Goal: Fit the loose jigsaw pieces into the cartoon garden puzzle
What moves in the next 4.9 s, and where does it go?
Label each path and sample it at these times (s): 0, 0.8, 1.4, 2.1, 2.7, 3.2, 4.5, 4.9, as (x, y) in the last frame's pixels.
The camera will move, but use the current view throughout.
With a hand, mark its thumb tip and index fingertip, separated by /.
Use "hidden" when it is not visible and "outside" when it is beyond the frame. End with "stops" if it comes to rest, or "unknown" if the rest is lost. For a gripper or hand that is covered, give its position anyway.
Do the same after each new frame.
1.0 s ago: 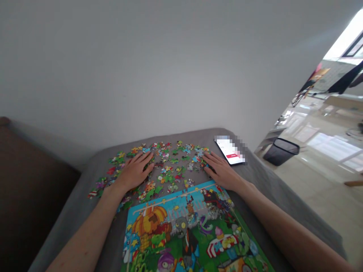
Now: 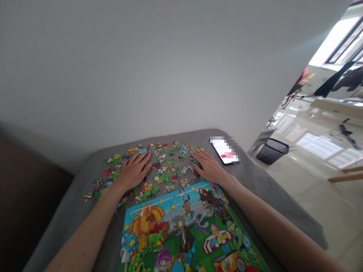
left hand: (151, 164)/(151, 154) (152, 170)/(151, 157) (132, 187)/(131, 172) (129, 181)/(131, 170) (131, 184)/(131, 172) (120, 182)/(126, 175) (136, 196)/(141, 180) (123, 192)/(126, 180)
right hand: (193, 165)/(190, 155) (217, 155)/(207, 147) (215, 171)/(209, 161) (209, 157)/(211, 151) (203, 178)/(196, 174) (202, 174)/(195, 174) (187, 201)/(177, 195) (186, 201)/(178, 195)

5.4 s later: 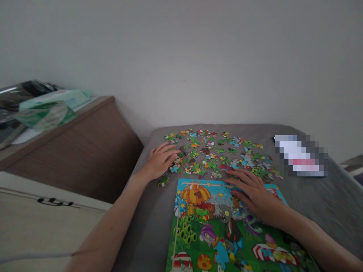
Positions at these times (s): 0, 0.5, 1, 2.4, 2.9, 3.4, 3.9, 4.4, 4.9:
purple and green jigsaw piece: hidden hidden (174, 160) (197, 178) (198, 228) (202, 232) (205, 229) (206, 229) hidden
left hand: (176, 155)/(180, 153) (179, 164)/(182, 156) (172, 161)/(176, 159) (195, 173)/(193, 178) (194, 231)/(202, 228) (200, 238)/(202, 227) (210, 249)/(197, 221) (215, 251)/(196, 230) (208, 250)/(193, 236)

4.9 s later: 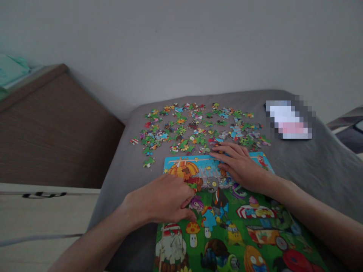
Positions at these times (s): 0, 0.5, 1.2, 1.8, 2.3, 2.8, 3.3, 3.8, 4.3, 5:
dark green jigsaw piece: hidden hidden hidden hidden hidden hidden (166, 128) (166, 128) (165, 128) (156, 137)
light blue jigsaw piece: hidden hidden (161, 137) (161, 137) (168, 145) (167, 154) stops
left hand: (194, 220)/(180, 210) (197, 222)/(179, 211) (134, 129)/(140, 129) (134, 127)/(145, 127) (164, 150)/(168, 144) (159, 146)/(163, 144) (164, 141)/(167, 134) (165, 139)/(170, 132) (166, 139)/(169, 132) (166, 137)/(165, 137)

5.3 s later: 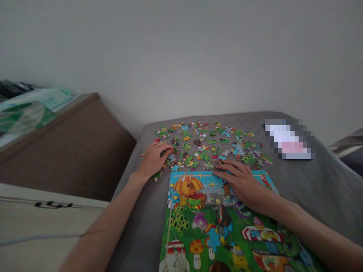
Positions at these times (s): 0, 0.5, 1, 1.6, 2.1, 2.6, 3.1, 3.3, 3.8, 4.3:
left hand: (171, 150)/(174, 149) (170, 150)/(172, 148) (169, 149)/(172, 148) (135, 141)/(139, 136) (141, 144)/(146, 140) (152, 130)/(155, 128) (167, 128)/(166, 124) (167, 128)/(167, 126) (164, 126)/(166, 127) unknown
right hand: (231, 179)/(212, 173) (231, 179)/(211, 174) (231, 180)/(210, 173) (232, 179)/(212, 168) (231, 180)/(212, 171) (232, 179)/(210, 168) (227, 176)/(212, 166) (227, 176)/(212, 169) (228, 178)/(212, 172) (225, 179)/(212, 173)

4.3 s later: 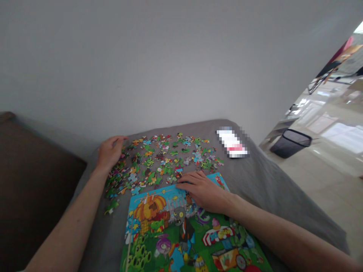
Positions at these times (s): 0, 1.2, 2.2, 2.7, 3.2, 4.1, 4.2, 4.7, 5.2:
orange and green jigsaw piece: hidden hidden hidden hidden (169, 149) (153, 222) (159, 221) (157, 230) (158, 228)

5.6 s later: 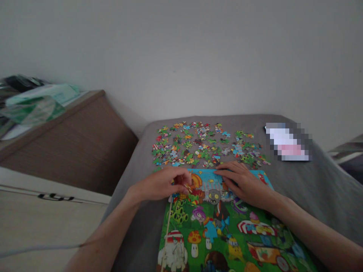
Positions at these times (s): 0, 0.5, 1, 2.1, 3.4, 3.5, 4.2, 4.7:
orange and green jigsaw piece: (189, 189) (191, 195) stops
light blue jigsaw piece: (176, 164) (176, 164) (176, 164) (176, 164) (176, 164) (176, 164) (183, 165) (197, 173)
left hand: (190, 193)/(191, 189) (189, 196)/(185, 196) (193, 201)/(190, 193) (188, 184)/(188, 161) (168, 154)/(172, 150) (170, 154)/(173, 150) (183, 158)/(187, 159) (196, 170)/(199, 169)
right hand: (225, 178)/(214, 175) (225, 178)/(213, 175) (225, 179)/(214, 175) (225, 179)/(213, 175) (221, 185)/(210, 177) (222, 184)/(211, 176) (228, 173)/(217, 169) (227, 177)/(215, 173)

